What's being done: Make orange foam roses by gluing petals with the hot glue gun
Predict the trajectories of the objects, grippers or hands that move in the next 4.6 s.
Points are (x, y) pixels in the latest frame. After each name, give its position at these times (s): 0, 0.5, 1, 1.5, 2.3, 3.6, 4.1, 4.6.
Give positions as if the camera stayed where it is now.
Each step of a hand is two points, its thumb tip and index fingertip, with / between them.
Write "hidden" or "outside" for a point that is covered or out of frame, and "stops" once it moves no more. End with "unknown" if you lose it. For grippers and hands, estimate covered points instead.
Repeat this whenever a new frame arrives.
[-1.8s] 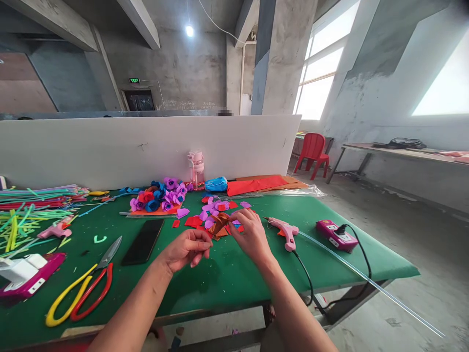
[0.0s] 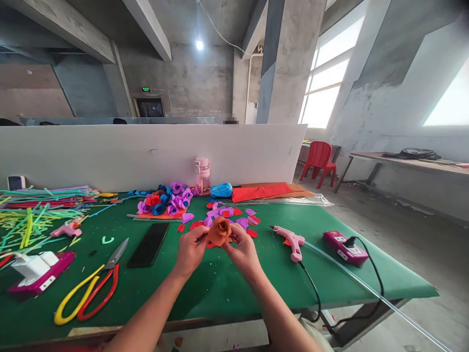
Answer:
orange foam rose: (220, 231) (221, 236) (217, 238) (201, 223) (197, 219) (203, 220) (195, 219) (200, 218)
orange foam petal: hidden hidden hidden (225, 236) (223, 235) (227, 230) (242, 219) (213, 243)
left hand: (213, 235)/(215, 236) (217, 239)/(220, 232) (220, 241)/(221, 235) (203, 228)/(201, 222) (198, 226)/(197, 224) (210, 229)/(209, 231) (209, 226)/(207, 227) (215, 236)/(211, 237)
right hand: (219, 238)/(218, 231) (224, 238)/(220, 232) (225, 241)/(217, 234) (235, 230)/(233, 223) (229, 241)/(229, 241) (229, 228)/(237, 236) (244, 217)/(249, 223) (239, 233)/(239, 238)

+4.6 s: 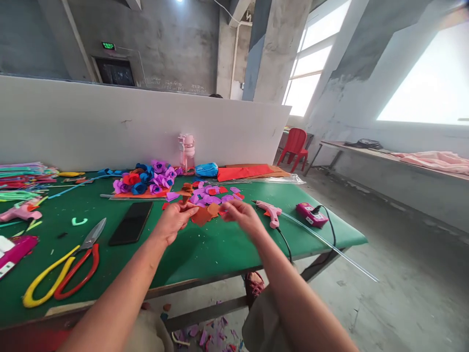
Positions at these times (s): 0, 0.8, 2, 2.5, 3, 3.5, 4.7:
orange foam rose: (187, 193) (183, 205) (207, 216) stops
orange foam petal: (201, 216) (190, 234) (199, 241) stops
pink hot glue gun: (270, 211) (268, 204) (216, 233) (215, 234) (215, 233) (216, 232) (219, 229)
left hand: (203, 209)/(199, 211) (193, 226)/(187, 225) (195, 237)/(196, 236) stops
right hand: (227, 205)/(226, 210) (267, 208)/(272, 215) (224, 240)/(225, 247) (223, 240)/(227, 247) (223, 240)/(227, 247) (224, 238)/(229, 245) (228, 235)/(234, 243)

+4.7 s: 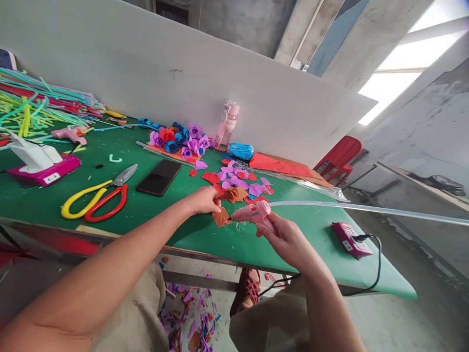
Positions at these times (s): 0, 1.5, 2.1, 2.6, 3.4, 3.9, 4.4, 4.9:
orange foam rose: (235, 195) (236, 195) (227, 187) (230, 188) (234, 186) (236, 176) (215, 155) (234, 159)
orange foam petal: (221, 217) (221, 217) (226, 212) (228, 212) (230, 210) (231, 203) (189, 231) (257, 181)
pink hot glue gun: (253, 213) (248, 215) (289, 205) (280, 207) (276, 204) (289, 209) stops
left hand: (217, 211)/(217, 210) (218, 212)/(217, 210) (231, 205)/(222, 199) (234, 206)/(222, 200) (236, 204)/(227, 200) (238, 196)/(230, 197) (214, 169)/(211, 168) (235, 175)/(228, 176)
right hand: (258, 224)/(260, 234) (254, 226)/(256, 233) (294, 207)/(292, 215) (285, 208)/(289, 219) (283, 198)/(276, 202) (238, 204)/(230, 209) (204, 222)/(198, 228) (264, 177)/(256, 184)

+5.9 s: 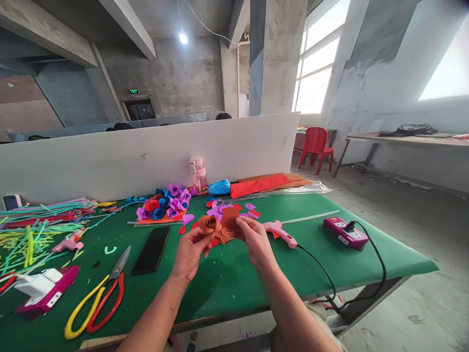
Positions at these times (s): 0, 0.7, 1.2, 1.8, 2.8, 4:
orange foam rose: (210, 227) (209, 223) (212, 225) (220, 227) (216, 224) (216, 222)
left hand: (217, 234)/(213, 235) (219, 234)/(213, 232) (223, 236)/(218, 231) (221, 234)/(219, 236) (224, 235)/(219, 232) (228, 239)/(219, 237)
right hand: (235, 217)/(229, 221) (234, 219)/(225, 227) (233, 220)/(225, 231) (233, 219)/(227, 231) (235, 220)/(226, 230) (238, 219)/(232, 232)

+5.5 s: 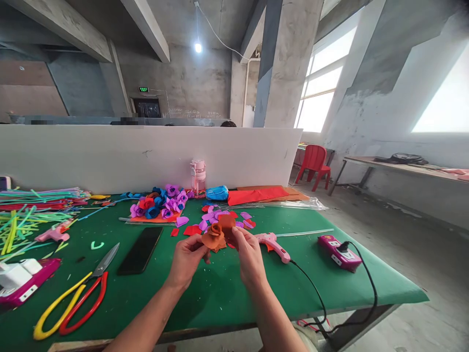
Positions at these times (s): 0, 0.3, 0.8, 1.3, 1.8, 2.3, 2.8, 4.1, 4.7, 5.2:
orange foam rose: (214, 236) (216, 235) (216, 234) (215, 235) (211, 225) (214, 226) (211, 231) (209, 229) (209, 228) (213, 229)
orange foam petal: (226, 226) (223, 226) (221, 226) (221, 226) (217, 223) (219, 225) hidden hidden hidden hidden
left hand: (214, 244)/(214, 244) (215, 245)/(215, 245) (215, 245)/(214, 247) (214, 244)/(213, 246) (216, 241)/(211, 241) (220, 244)/(216, 242) (208, 236)/(206, 235) (208, 237)/(210, 232) stops
right hand: (231, 227)/(223, 229) (226, 229)/(216, 234) (225, 230)/(218, 232) (224, 231)/(218, 234) (218, 237)/(216, 229) (215, 237)/(215, 231) (213, 241)/(213, 235) (213, 240)/(217, 235) (215, 237)/(213, 239) (216, 237)/(215, 241)

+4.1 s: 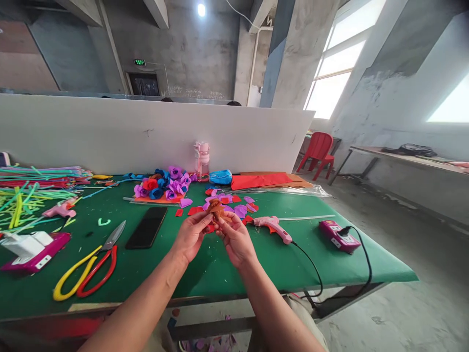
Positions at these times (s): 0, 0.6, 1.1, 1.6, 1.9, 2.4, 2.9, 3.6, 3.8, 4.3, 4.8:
orange foam rose: (215, 209) (215, 208) (219, 209) (220, 209) (221, 213) (221, 209) (218, 206) (210, 217) (213, 220) (213, 218) (216, 220)
left hand: (215, 216)/(216, 212) (214, 215)/(213, 211) (216, 216)/(216, 209) (216, 217)/(215, 211) (217, 218)/(215, 216) (217, 220)/(216, 217) (217, 219)/(219, 221) (210, 224)/(211, 214) (209, 225)/(211, 215) (211, 224)/(212, 213) (214, 224)/(216, 216)
right hand: (220, 219)/(223, 215) (222, 216)/(220, 218) (223, 216)/(221, 220) (222, 219)/(221, 215) (217, 223)/(218, 213) (218, 222)/(220, 212) (222, 219)/(220, 217) (229, 219)/(229, 215) (226, 218)/(224, 220) (225, 217)/(223, 224) (233, 212)/(231, 221)

